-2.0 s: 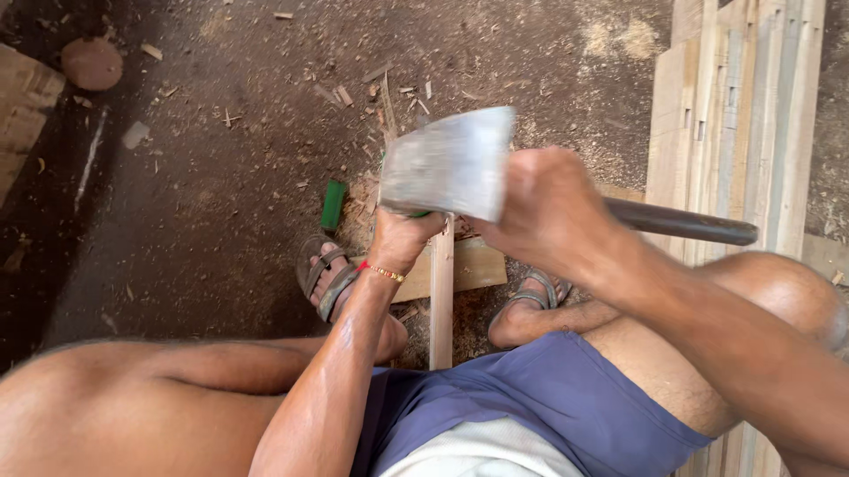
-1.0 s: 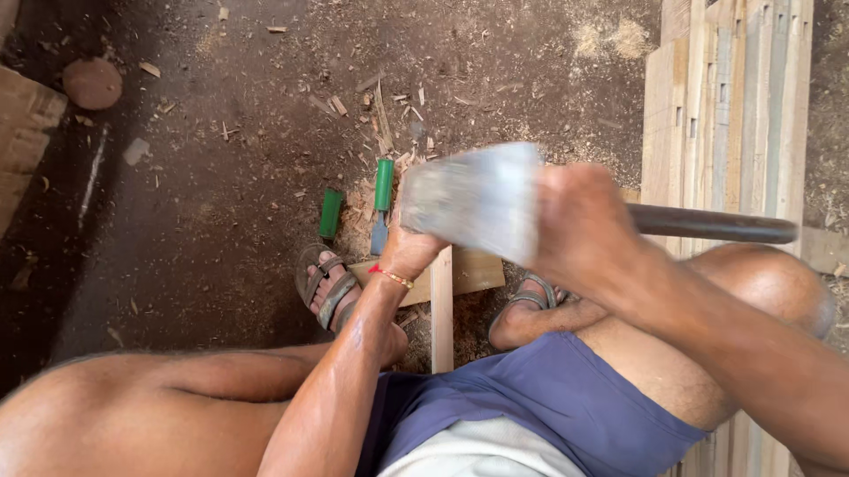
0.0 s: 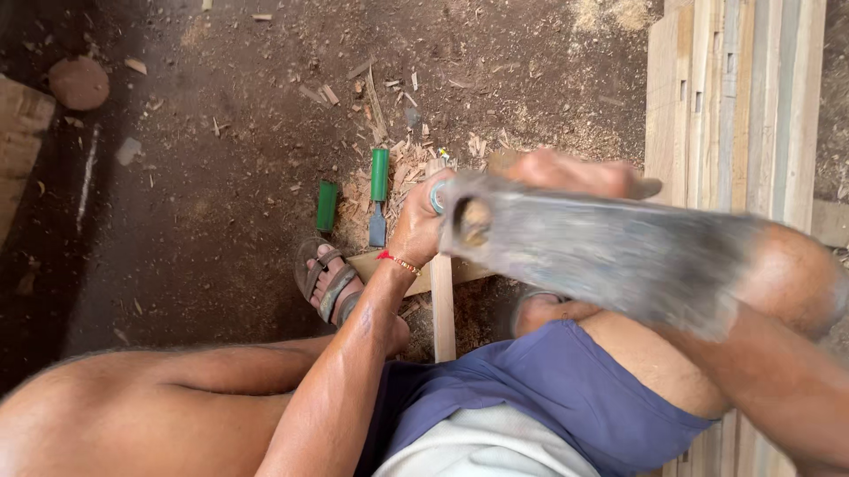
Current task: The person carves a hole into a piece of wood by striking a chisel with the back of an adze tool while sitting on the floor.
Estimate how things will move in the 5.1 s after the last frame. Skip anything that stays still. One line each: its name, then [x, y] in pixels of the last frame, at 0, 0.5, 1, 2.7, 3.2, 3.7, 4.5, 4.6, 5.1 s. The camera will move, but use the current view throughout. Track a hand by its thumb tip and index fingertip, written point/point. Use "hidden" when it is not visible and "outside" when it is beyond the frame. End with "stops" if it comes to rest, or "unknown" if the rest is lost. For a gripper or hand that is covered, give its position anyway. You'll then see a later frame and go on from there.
adze with steel head and dark wooden handle: [590, 249] [469, 195] [743, 219] [821, 177] [701, 216] [697, 195] [689, 192] [689, 190] [638, 174]
narrow chisel with green handle: [439, 197] [442, 199] [446, 200] [550, 190] [552, 196] [551, 187] [552, 191] [548, 191] [553, 174]
left hand: [468, 209]/[466, 192] [466, 217]/[464, 179] [464, 214]/[468, 204] [533, 218]/[567, 194] [536, 223]/[576, 185] [539, 214]/[578, 176] [536, 210]/[565, 195] [537, 208]/[562, 194] [543, 203]/[573, 183]
right hand: [509, 214]/[508, 192] [515, 209]/[492, 186] [608, 177]/[640, 158] [743, 160]/[754, 163] [630, 161]/[635, 175] [600, 182]/[631, 160] [598, 183]/[620, 160] [598, 181]/[620, 159] [609, 180]/[618, 180]

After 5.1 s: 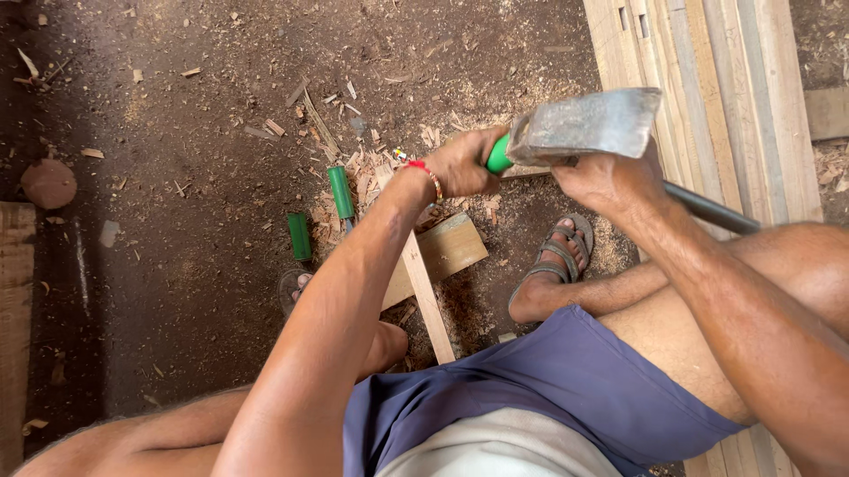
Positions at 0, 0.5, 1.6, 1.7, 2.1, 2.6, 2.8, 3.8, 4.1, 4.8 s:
adze with steel head and dark wooden handle: [586, 129] [562, 163] [472, 207] [477, 212] [470, 204] [483, 231] [550, 180] [631, 121] [616, 131] [521, 219]
narrow chisel with green handle: [499, 155] [464, 184] [417, 202] [418, 206] [396, 186] [423, 232] [417, 231] [348, 205] [360, 207] [406, 207]
left hand: [497, 188]/[523, 157] [470, 211]/[499, 166] [454, 225]/[451, 207] [448, 218]/[445, 202] [436, 199]/[421, 195] [442, 230]/[439, 217] [439, 237]/[433, 221] [386, 224]/[369, 207] [393, 227]/[385, 211] [440, 227]/[436, 206]
right hand: [557, 145]/[568, 141] [523, 186]/[518, 161] [453, 203]/[468, 206] [450, 201]/[461, 201] [434, 209]/[437, 199] [434, 199]/[443, 191] [469, 185]/[482, 168] [503, 153]/[524, 156] [491, 174]/[511, 153] [443, 213]/[443, 191]

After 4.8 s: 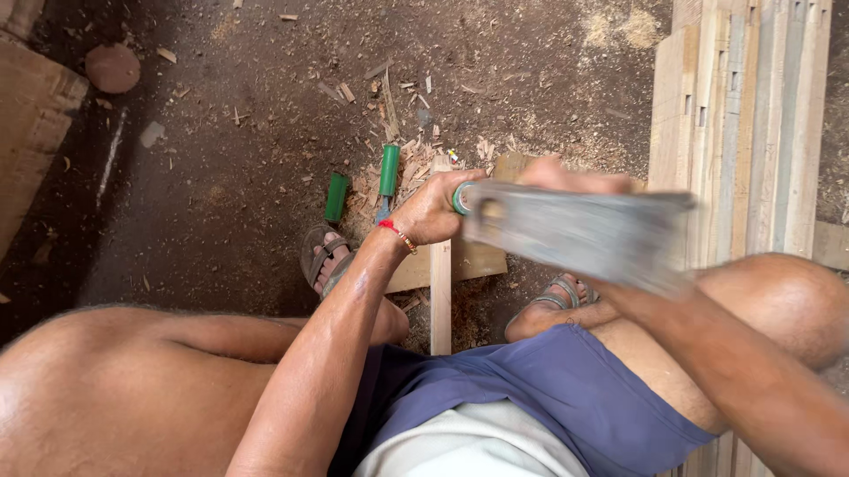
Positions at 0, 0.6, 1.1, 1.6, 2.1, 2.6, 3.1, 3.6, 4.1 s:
adze with steel head and dark wooden handle: [577, 233] [534, 200] [551, 219] [649, 175] [669, 204] [678, 183] [658, 153] [667, 143] [640, 165]
narrow chisel with green handle: [460, 199] [450, 191] [451, 194] [441, 193] [444, 197] [417, 118] [409, 170] [408, 186] [417, 199]
left hand: [484, 226]/[487, 206] [474, 225]/[485, 193] [471, 219]/[469, 204] [460, 216]/[459, 202] [458, 208]/[457, 193] [463, 130]/[443, 106] [434, 188]/[418, 160] [427, 206]/[417, 180] [442, 217]/[436, 199]
right hand: [509, 207]/[516, 189] [495, 216]/[498, 196] [527, 216]/[536, 209] [556, 206]/[571, 177] [587, 223]/[607, 178] [592, 202]/[621, 192] [570, 185]/[593, 163] [563, 183]/[586, 170] [552, 203]/[564, 175]

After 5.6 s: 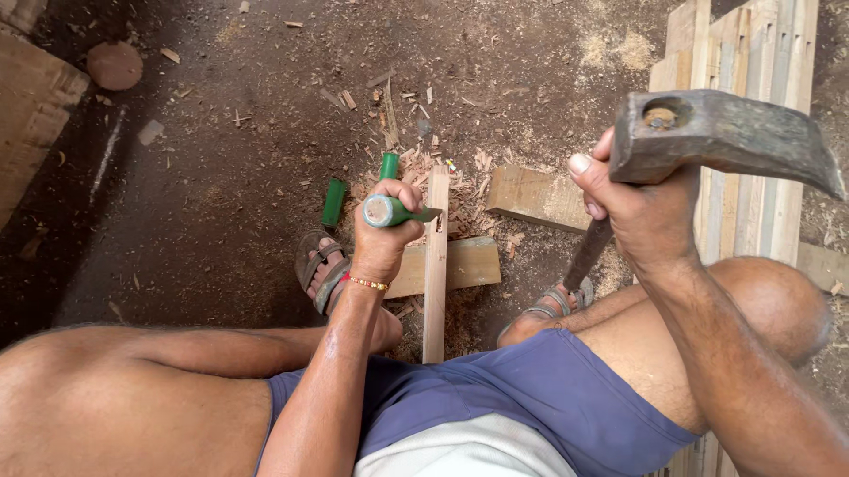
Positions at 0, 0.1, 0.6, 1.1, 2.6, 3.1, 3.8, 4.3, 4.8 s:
adze with steel head and dark wooden handle: [716, 136] [711, 136] [668, 150] [604, 171] [536, 226] [456, 198] [627, 162] [603, 171] [578, 255]
narrow chisel with green handle: [397, 212] [398, 212] [397, 216] [414, 216] hidden hidden [413, 191] [432, 210] [457, 214]
left hand: [424, 228]/[412, 207] [424, 231]/[412, 209] [423, 233]/[410, 211] [443, 235]/[434, 215] [463, 215]/[459, 189] [461, 214]/[453, 187] [447, 209]/[435, 191] [454, 226]/[454, 211] [482, 229]/[478, 209]
right hand: [577, 163]/[595, 155] [573, 166]/[592, 158] [542, 186]/[562, 178] [516, 215]/[533, 175] [489, 221]/[482, 218] [506, 211]/[493, 207] [538, 200]/[555, 158] [527, 205]/[540, 181] [507, 222]/[525, 210]

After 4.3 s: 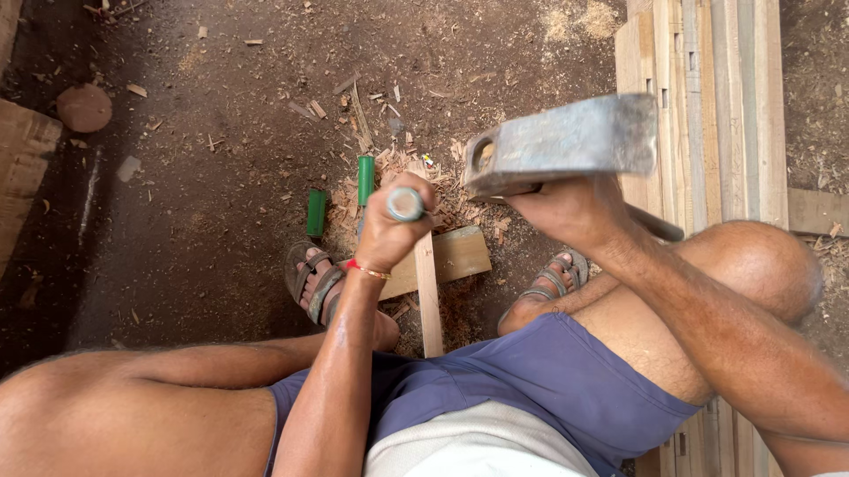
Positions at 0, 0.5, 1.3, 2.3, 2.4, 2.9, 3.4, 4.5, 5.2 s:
adze with steel head and dark wooden handle: [564, 144] [551, 230] [579, 229] [618, 142] [618, 142] [607, 161] [599, 161] [456, 226] [428, 228]
narrow chisel with green handle: [407, 205] [432, 206] [426, 189] [417, 202] [369, 157] [355, 152] [362, 192] [385, 212] hidden
left hand: [431, 218]/[428, 204] [459, 217]/[452, 198] [448, 206]/[447, 189] [433, 188]/[426, 176] [415, 169]/[393, 154] [397, 174]/[375, 146] [395, 206]/[377, 185] [429, 221]/[411, 199] [438, 211]/[431, 198]
right hand: [495, 188]/[505, 163] [478, 207]/[493, 193] [498, 195]/[508, 187] [540, 139]/[558, 139] [539, 143]/[555, 141] [521, 166]/[534, 158] [512, 172]/[522, 164] [454, 212]/[456, 185] [446, 214]/[449, 196]

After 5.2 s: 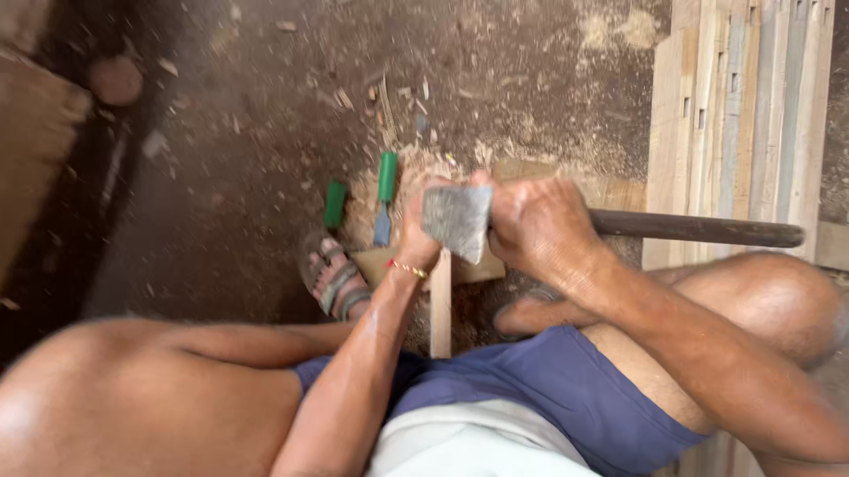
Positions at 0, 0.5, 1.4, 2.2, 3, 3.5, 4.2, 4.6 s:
adze with steel head and dark wooden handle: [462, 220] [476, 210] [698, 147] [713, 137] [718, 109] [709, 114] stops
narrow chisel with green handle: hidden hidden [421, 116] [412, 145] stops
wide chisel with green handle: [385, 196] [385, 196] [385, 196] [388, 160] [489, 163] [494, 172] [481, 175] [478, 174]
left hand: [467, 204]/[461, 191] [464, 206]/[463, 193] [438, 93]/[416, 71] [394, 179]/[370, 165] [510, 188]/[503, 160] [514, 208]/[513, 178] [496, 212]/[509, 188] [493, 210]/[506, 188]
right hand: [482, 208]/[487, 190] [497, 209]/[502, 192] [612, 137]/[630, 136] [628, 127]/[646, 125] [632, 113]/[644, 112] [621, 118]/[635, 114] stops

